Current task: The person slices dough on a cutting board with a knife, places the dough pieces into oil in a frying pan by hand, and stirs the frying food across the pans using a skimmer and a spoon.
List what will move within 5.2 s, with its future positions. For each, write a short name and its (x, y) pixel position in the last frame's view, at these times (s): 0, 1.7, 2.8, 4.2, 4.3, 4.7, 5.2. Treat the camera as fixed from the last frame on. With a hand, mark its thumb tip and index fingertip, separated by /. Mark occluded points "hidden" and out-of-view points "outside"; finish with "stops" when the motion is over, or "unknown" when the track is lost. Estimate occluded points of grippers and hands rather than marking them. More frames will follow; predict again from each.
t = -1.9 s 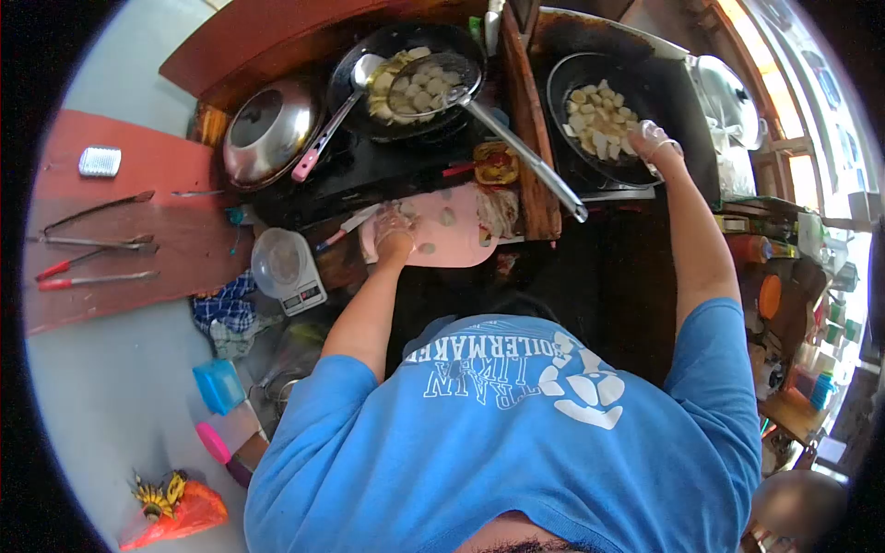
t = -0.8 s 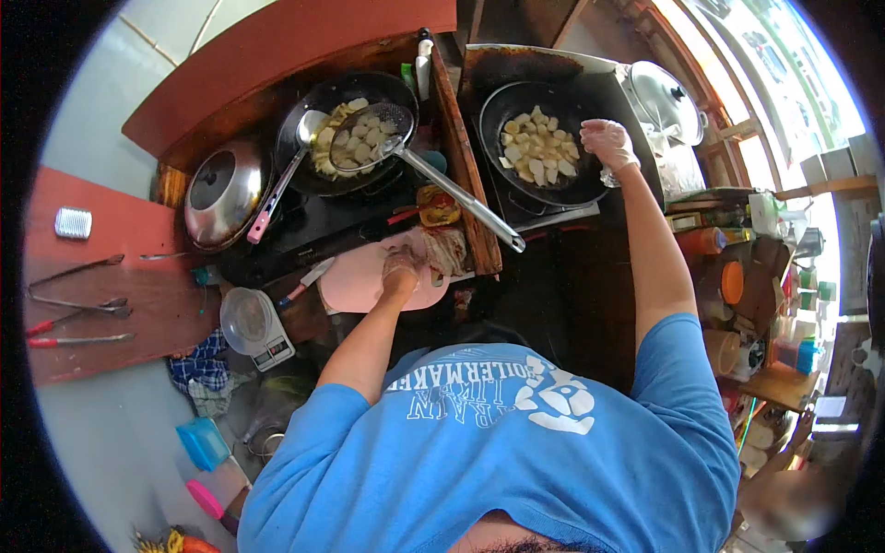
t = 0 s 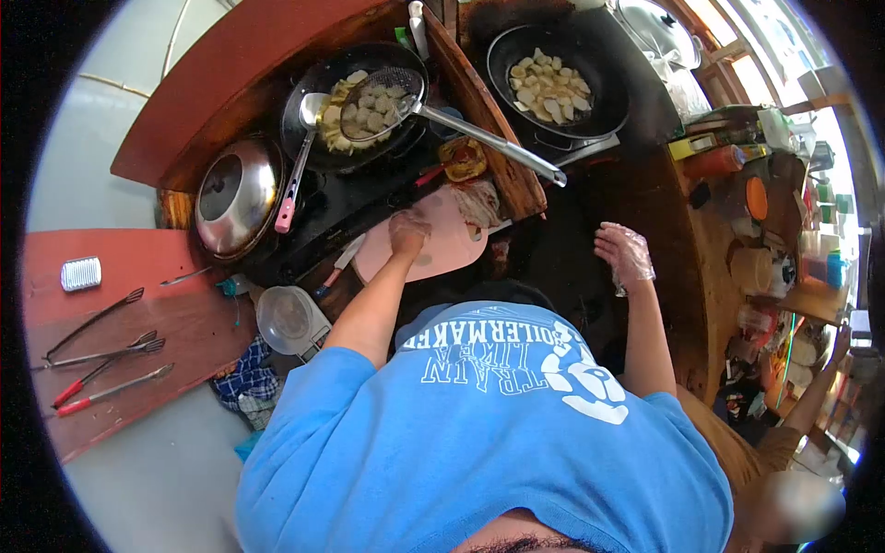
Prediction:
handful of pale dough slices: (412, 218) (555, 84) hidden hidden hidden hidden hidden
handful of pale dough slices: (425, 257) (425, 257) (425, 257) (423, 237) (431, 248) (464, 279) (477, 287)
left hand: (428, 223)/(424, 218) (541, 83)/(544, 79) (539, 46)/(525, 36) (434, 238)/(431, 226) (443, 251)/(442, 241) (465, 278)/(467, 273) (475, 289)/(477, 281)
right hand: (610, 225)/(605, 221) (625, 274)/(623, 272) (581, 167)/(576, 168) (468, 255)/(451, 274) (463, 249)/(438, 259) (465, 261)/(449, 261) (481, 271)/(473, 271)

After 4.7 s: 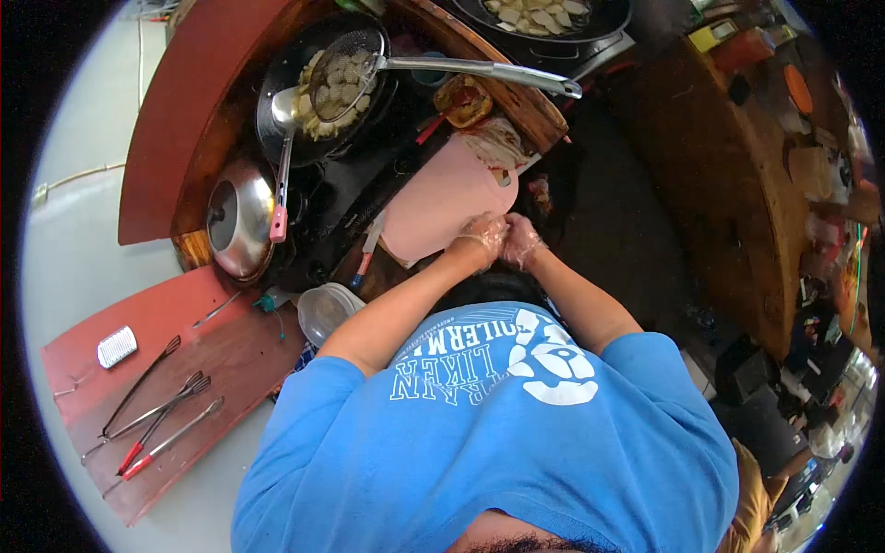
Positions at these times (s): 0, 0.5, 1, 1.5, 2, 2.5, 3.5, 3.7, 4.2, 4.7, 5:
metal spoon with pink handle: (285, 163) (285, 163) (285, 163) (256, 163) (256, 155) (279, 163) (243, 150) (223, 155) (251, 162) (222, 179) (228, 167)
wire mesh skimmer with steel handle: (433, 64) (433, 64) (433, 64) (433, 64) (410, 64) (385, 60) (390, 57) (389, 58) (395, 50) (367, 84) (353, 95)
handful of pale dough slices: (503, 231) (522, 238) (644, 82) outside hidden hidden hidden hidden hidden hidden hidden
left hand: (501, 231)/(503, 224) (513, 242)/(514, 232) (393, 214)/(384, 196) (259, 203)/(241, 202) (244, 191)/(243, 189) (249, 195)/(246, 196) (216, 187)/(215, 194) (193, 184)/(194, 197) (218, 200)/(219, 200) (192, 214)/(194, 224) (192, 206)/(192, 209)
right hand: (500, 211)/(482, 215) (519, 218)/(510, 221) (632, 52)/(639, 66) outside (499, 76)/(513, 67) (467, 113)/(460, 94) (435, 122)/(442, 113) (435, 125)/(442, 117) (443, 119)/(456, 113) (437, 161)/(438, 145) (418, 154)/(426, 143)

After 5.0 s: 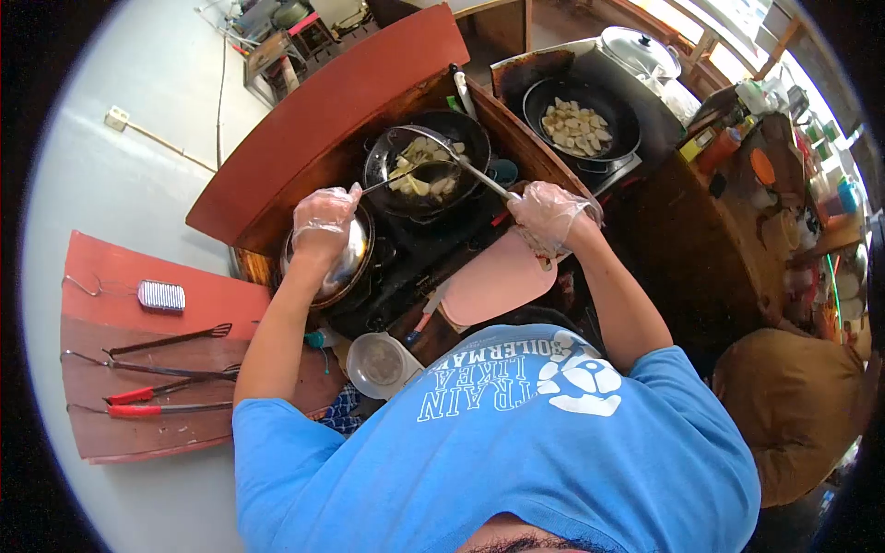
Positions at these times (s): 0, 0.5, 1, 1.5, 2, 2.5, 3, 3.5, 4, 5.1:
metal spoon with pink handle: (383, 182) (398, 173) (386, 169) (381, 193) (368, 192) (358, 190) (351, 176) (382, 182) (388, 166) (354, 176)
wire mesh skimmer with steel handle: (473, 171) (475, 171) (481, 161) (488, 155) (486, 157) (491, 155) (493, 154) (492, 150) (494, 146) (490, 156)
left hand: (358, 191)/(344, 198) (366, 183)/(367, 176) (360, 169)/(356, 173) (357, 204)/(349, 205) (353, 204)/(353, 213) (337, 198)/(338, 204) (338, 192)/(336, 201) (370, 197)/(366, 198) (368, 181)/(368, 189) (342, 194)/(336, 209)
right hand: (530, 211)/(532, 207) (529, 210)/(527, 206) (519, 205)/(523, 205) (520, 198)/(532, 203) (518, 201)/(533, 205) (523, 202)/(537, 208) (521, 198)/(534, 204) (526, 199)/(529, 196) (530, 193)/(534, 191) (522, 196)/(533, 205)

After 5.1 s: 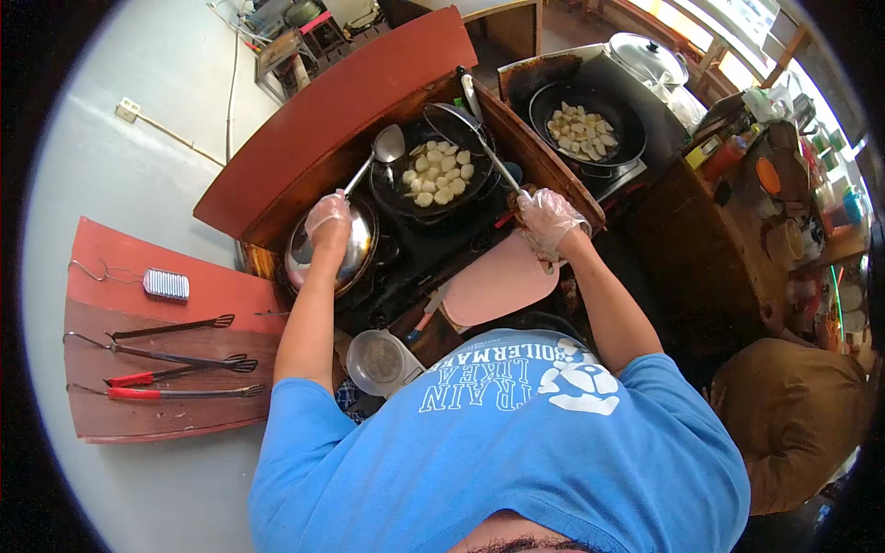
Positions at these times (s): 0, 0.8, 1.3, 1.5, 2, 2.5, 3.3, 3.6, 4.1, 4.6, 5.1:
metal spoon with pink handle: (359, 174) (387, 194) (382, 196) (363, 177) (365, 175) (381, 153) (559, 135) (566, 135) (584, 114) (614, 113) (602, 111)
wire mesh skimmer with steel handle: (494, 158) (500, 164) (504, 155) (503, 154) (504, 160) (505, 171) (518, 169) (528, 176) (527, 171) (540, 180) (530, 173)
left hand: (347, 191)/(341, 206) (365, 217)/(363, 211) (358, 210)/(346, 224) (349, 197)/(343, 215) (347, 205)/(345, 212) (363, 191)/(353, 187) (543, 132)/(532, 131) (544, 137)/(541, 135) (567, 122)/(561, 114) (599, 118)/(594, 119) (586, 120)/(582, 121)
right hand: (524, 198)/(535, 208) (528, 199)/(540, 211) (531, 190)/(542, 204) (529, 192)/(543, 203) (544, 209)/(547, 203) (562, 190)/(572, 190) (608, 191)/(605, 187) (607, 196)/(606, 190) (615, 199)/(610, 189) (614, 203)/(612, 187) (632, 210)/(635, 184)

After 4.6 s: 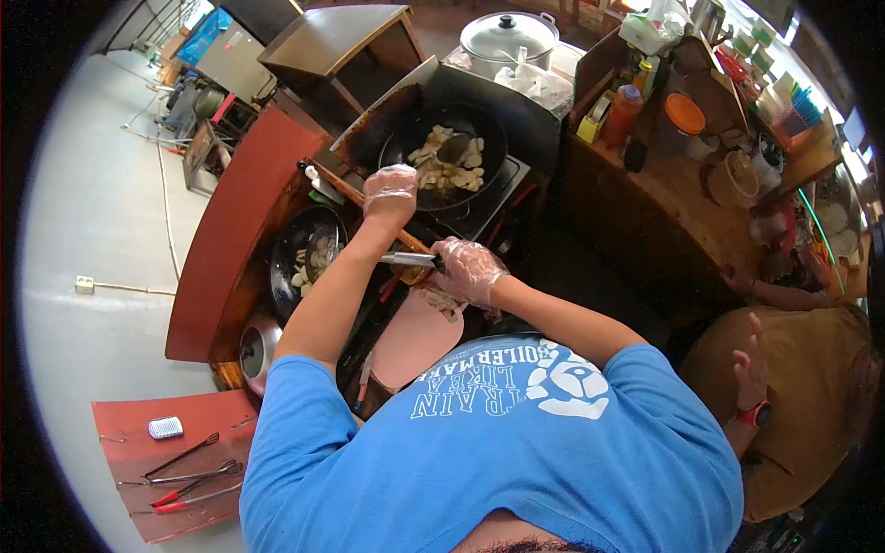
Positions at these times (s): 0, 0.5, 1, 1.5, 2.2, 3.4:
metal spoon with pink handle: (425, 160) (416, 160) (408, 164) (423, 162) (433, 158) (385, 165)
left hand: (406, 178)/(404, 180) (399, 183)/(399, 184) (390, 182)/(388, 185) (407, 181)/(405, 185) (413, 177)/(415, 178) (366, 171)/(369, 171)
right hand: (444, 269)/(442, 250) (461, 272)/(464, 237) (550, 248)/(556, 231) (583, 262)/(588, 252) (604, 334)/(608, 333) (575, 414)/(577, 416)

